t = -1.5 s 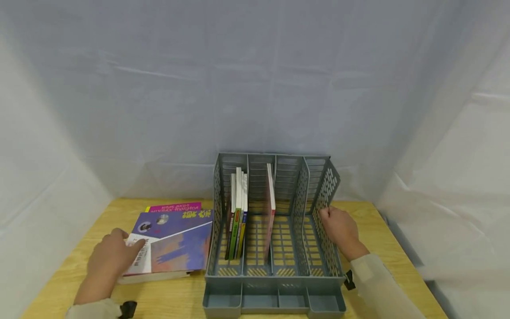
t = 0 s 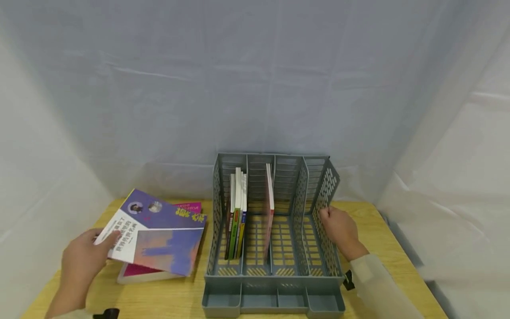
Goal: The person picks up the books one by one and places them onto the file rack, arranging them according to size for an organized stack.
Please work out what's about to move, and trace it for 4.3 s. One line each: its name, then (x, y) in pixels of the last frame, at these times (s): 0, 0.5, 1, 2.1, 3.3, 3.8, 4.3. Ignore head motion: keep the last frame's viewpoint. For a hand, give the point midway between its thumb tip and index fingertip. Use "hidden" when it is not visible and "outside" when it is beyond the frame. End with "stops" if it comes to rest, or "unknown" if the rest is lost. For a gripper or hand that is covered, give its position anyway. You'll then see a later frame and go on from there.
purple and white book: (155, 232) (130, 195) (163, 214) (158, 212) (149, 188) stops
left hand: (110, 230) (98, 192) (145, 214) (149, 227) (141, 208) (142, 199) (142, 203)

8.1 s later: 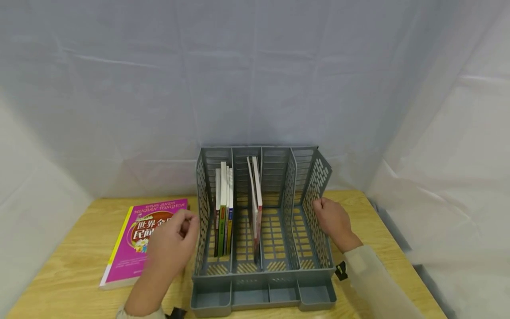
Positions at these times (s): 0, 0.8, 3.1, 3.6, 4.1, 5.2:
thick magenta book: (147, 239) (147, 239) (150, 239) (150, 239) (158, 237) (177, 209)
left hand: (197, 220) (198, 235) (125, 250) (126, 249) (126, 252) (161, 231)

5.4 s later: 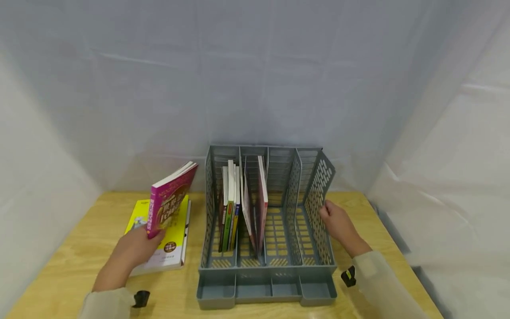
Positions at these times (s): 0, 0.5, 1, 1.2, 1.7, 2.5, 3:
thick magenta book: (171, 200) (158, 203) (150, 206) (156, 204) (140, 204) (138, 189) hidden
left hand: (159, 226) (157, 223) (152, 226) (153, 226) (147, 230) (148, 213) unknown

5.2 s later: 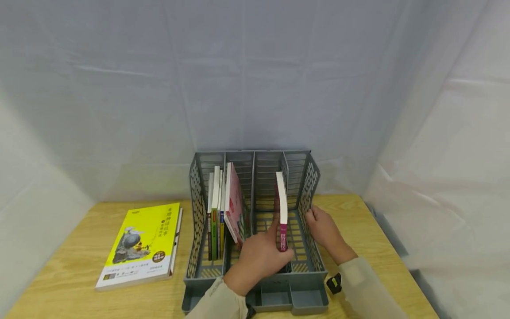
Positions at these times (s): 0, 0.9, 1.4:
left hand: (277, 229) (276, 219) (266, 232)

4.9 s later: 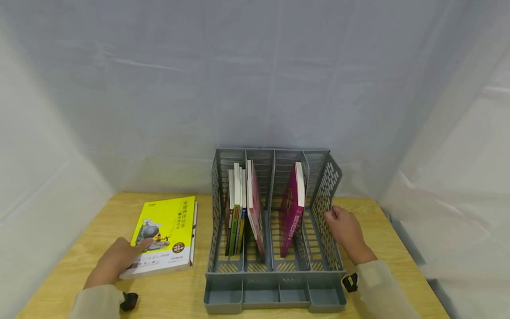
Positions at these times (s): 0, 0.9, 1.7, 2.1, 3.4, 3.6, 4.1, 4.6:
yellow and white book: (161, 234) (166, 224) (156, 198) (160, 197) (183, 201) (186, 203) (161, 193) (164, 220)
left hand: (139, 242) (142, 221) (161, 219) (163, 217) (174, 215) (176, 218) (167, 212) (191, 209)

